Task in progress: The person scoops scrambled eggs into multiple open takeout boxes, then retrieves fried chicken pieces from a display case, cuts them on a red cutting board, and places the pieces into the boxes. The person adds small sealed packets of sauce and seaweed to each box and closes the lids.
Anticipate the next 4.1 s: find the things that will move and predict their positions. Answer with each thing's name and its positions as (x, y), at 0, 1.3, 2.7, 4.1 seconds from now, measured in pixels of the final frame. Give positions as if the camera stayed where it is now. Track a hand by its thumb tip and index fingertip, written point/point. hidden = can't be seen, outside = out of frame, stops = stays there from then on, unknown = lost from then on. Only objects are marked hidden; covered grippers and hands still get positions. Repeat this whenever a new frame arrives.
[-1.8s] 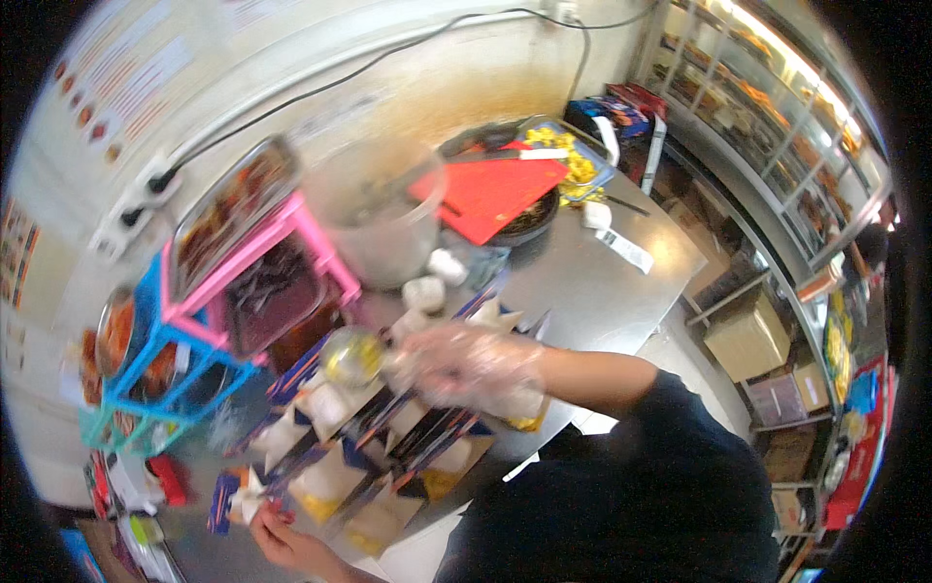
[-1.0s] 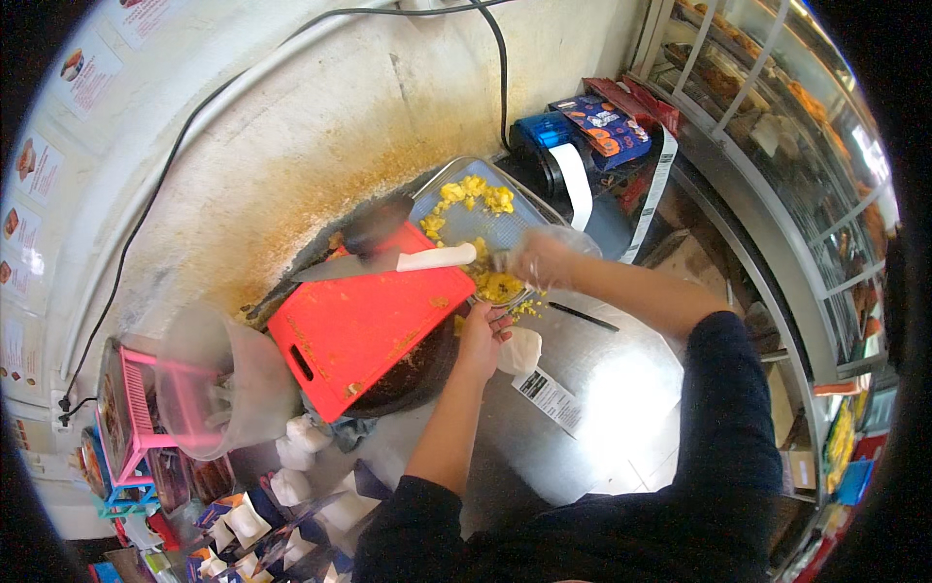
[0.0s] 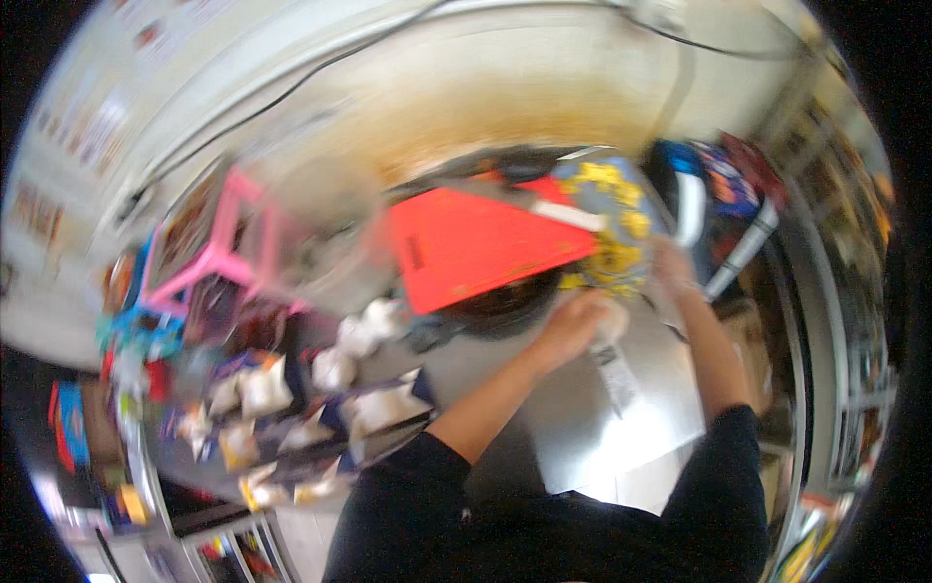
small metal scoop: (636, 227) (189, 443) (619, 190) (603, 259)
navy takeout box: (192, 429) (235, 417) (187, 425) (187, 425)
left hand: (606, 307)/(606, 297) (210, 438)/(210, 447) (533, 376)/(544, 351) (618, 285)/(615, 269)
right hand: (657, 241)/(650, 245) (203, 443)/(199, 443) (633, 212)/(635, 210) (623, 282)/(621, 275)

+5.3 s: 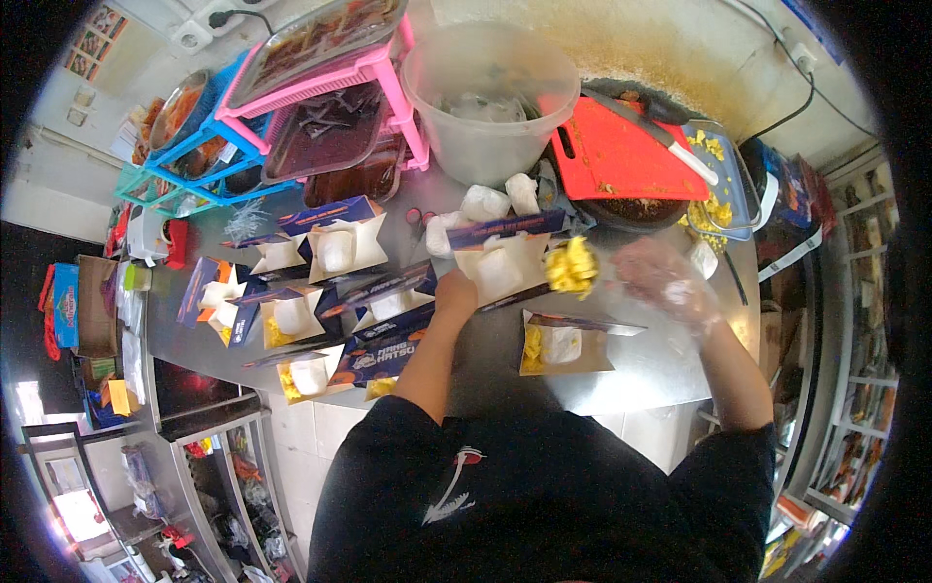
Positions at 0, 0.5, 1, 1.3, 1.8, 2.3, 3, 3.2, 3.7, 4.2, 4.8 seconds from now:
small metal scoop: (572, 268) (489, 272) (542, 259) (715, 188) (717, 194) (708, 214) (745, 158) (652, 185) (399, 312) (357, 291) (458, 240)
navy takeout box: (387, 302) (387, 302) (387, 302) (387, 302) (387, 302) (387, 302) (387, 302) (387, 302) (387, 293) (394, 281) (389, 293)
left hand: (470, 283)/(463, 285) (471, 283)/(465, 269) (454, 284)/(460, 276) (609, 254)/(600, 276) (701, 218)/(698, 225) (708, 219)/(707, 225) (393, 298)/(383, 324) (351, 333)/(344, 333) (367, 289)/(356, 282) (351, 298)/(353, 290) (336, 298)/(321, 301)
right hand: (623, 272)/(616, 265) (524, 292)/(515, 266) (583, 289)/(572, 272) (730, 219)/(730, 199) (730, 210)/(724, 206) (722, 234)/(718, 219) (770, 189)/(757, 183) (701, 213)/(686, 214) (442, 308)/(443, 299) (385, 305)/(377, 287) (528, 283)/(515, 272)

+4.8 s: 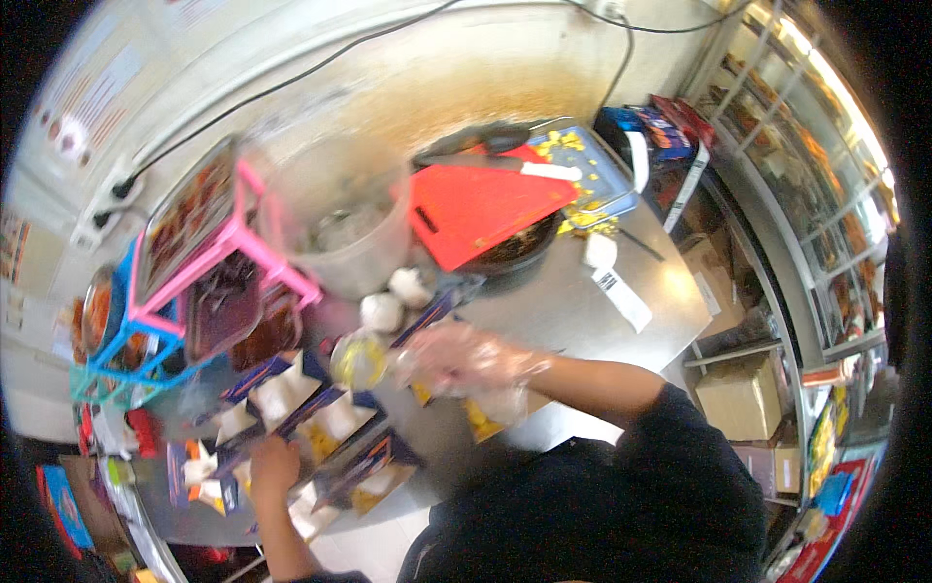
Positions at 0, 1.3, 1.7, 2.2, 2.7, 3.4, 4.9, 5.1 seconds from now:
small metal scoop: (360, 360) (564, 164) (582, 205) (579, 204) (583, 206) (585, 139) (207, 433) (203, 385)
left hand: (293, 443)/(282, 449) (574, 227)/(567, 222) (577, 221)/(567, 215) (584, 225)/(570, 220) (587, 221)/(574, 219) (263, 388)/(274, 396) (226, 430)/(229, 429) (202, 436)/(201, 426)
right hand: (434, 369)/(420, 364) (584, 179)/(585, 179) (589, 207)/(588, 208) (601, 201)/(595, 199) (604, 216)/(599, 211) (612, 153)/(606, 151) (225, 425)/(225, 416) (257, 388)/(257, 375)

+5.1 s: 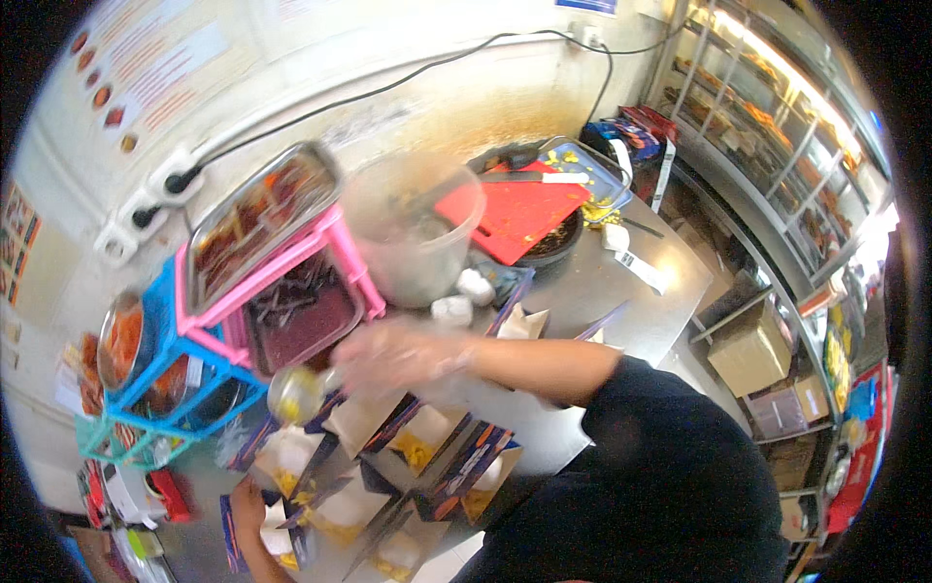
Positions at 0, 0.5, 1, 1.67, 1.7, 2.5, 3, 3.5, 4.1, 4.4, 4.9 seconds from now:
small metal scoop: (297, 394) (527, 205) stops
wire mesh strainer tray: (585, 175) (585, 175) (585, 175) (603, 182) (604, 183) (661, 253) (627, 370) (634, 365) (650, 350) (649, 328) (641, 273)
blue plastic tray: (590, 182) (590, 182) (555, 205) (596, 216) (597, 218) (634, 273) (629, 353) (630, 353) (640, 339) (643, 321) (639, 275)
paper-wrapped rice ball: (615, 236) (615, 236) (615, 236) (615, 236) (615, 236) (611, 243) (609, 247) (623, 256) stops
black pen: (642, 227) (642, 227) (642, 227) (642, 227) (642, 227) (642, 227) (642, 227) (626, 263) (631, 290) stops
left hand: (255, 485)/(250, 475) (449, 410)/(428, 397) (571, 353)/(541, 354) (640, 270)/(634, 279) (643, 270)/(637, 281) (616, 308)/(610, 305) (655, 390)/(635, 393) (664, 393)/(642, 402) (674, 383)/(651, 396) (670, 365)/(647, 375) (656, 318)/(631, 322)
right hand: (373, 381)/(362, 373) (558, 216)/(554, 210) (604, 212)/(604, 214) (640, 217)/(643, 218) (643, 219)/(644, 222) (696, 253)/(685, 256) (608, 270)/(591, 249) (639, 262)/(628, 247) (559, 239)/(552, 224) (557, 245)/(552, 243) (612, 194)/(606, 194)

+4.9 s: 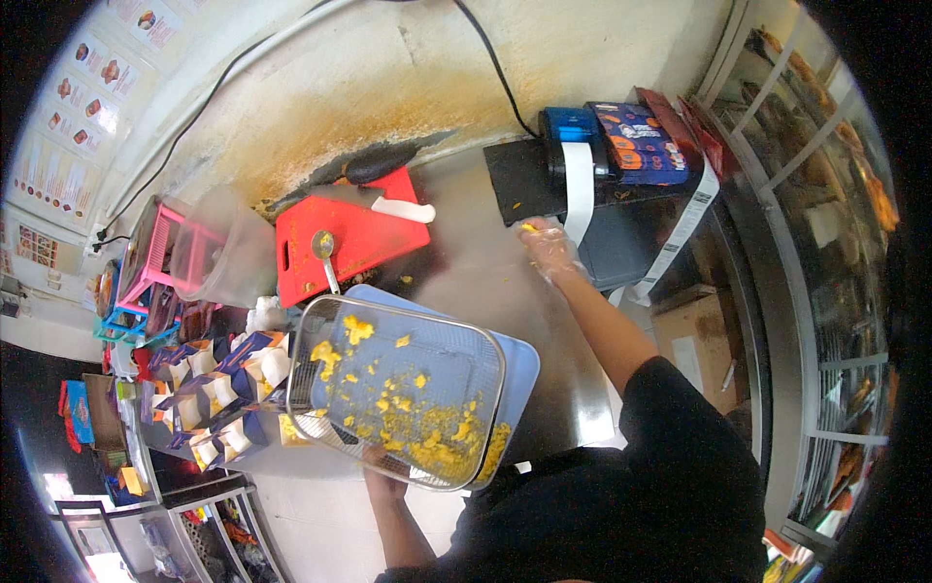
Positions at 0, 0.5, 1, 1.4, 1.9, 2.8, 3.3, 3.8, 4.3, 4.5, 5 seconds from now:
wire mesh strainer tray: (396, 389) (426, 389) (371, 449) (377, 423) (475, 479) hidden hidden hidden hidden hidden hidden
blue plastic tray: (430, 382) (439, 385) (391, 425) (398, 403) (492, 470) hidden hidden hidden hidden hidden hidden
green tray of scrambled eggs with mesh insert: hidden hidden hidden hidden (751, 579) (751, 579) (752, 577) (753, 582) outside outside outside
left hand: (382, 445)/(379, 424) (403, 443)/(396, 421) (351, 490)/(359, 475) (332, 445)/(351, 428) (439, 477)/(483, 465) outside/(724, 570) (734, 566)/(729, 557) (726, 579)/(724, 571) outside outside outside
right hand: (516, 235)/(518, 230) (439, 338)/(429, 327) (412, 309)/(405, 292) (652, 326)/(658, 307) outside/(578, 576) unknown

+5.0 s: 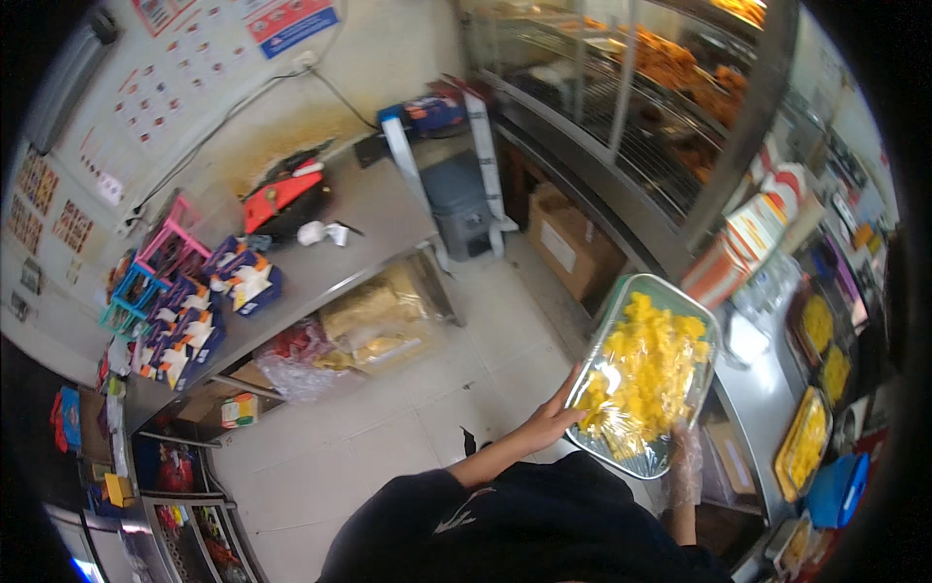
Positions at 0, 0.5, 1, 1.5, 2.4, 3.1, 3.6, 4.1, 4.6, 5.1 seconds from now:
small metal scoop: (272, 195) (272, 195) (272, 195) (272, 195) (307, 161) (355, 185) (313, 147) (178, 248) (161, 290) (174, 309)
green tray of scrambled eggs with mesh insert: (642, 375) (405, 229) (364, 170) (349, 163) (349, 163) (351, 166) stops
navy takeout box: (190, 298) (190, 298) (190, 298) (190, 298) (190, 298) (190, 298) (190, 298) (218, 322) (228, 318) (216, 314)
left hand: (585, 409)/(580, 370) (374, 285)/(380, 283) (344, 220)/(348, 223) (365, 144)/(369, 147) (334, 205)/(347, 210) (340, 192)/(360, 199) (191, 259)/(195, 268) (201, 327)/(204, 335) (212, 332)/(210, 333) (196, 327)/(199, 328)
right hand: (680, 428)/(678, 420) (462, 243)/(458, 241) (398, 173)/(402, 167) (391, 144)/(392, 143) (330, 173)/(326, 169) (372, 189)/(372, 188) (345, 142)/(348, 148) (205, 241)/(208, 238) (181, 289)/(187, 289) (192, 307)/(193, 306)

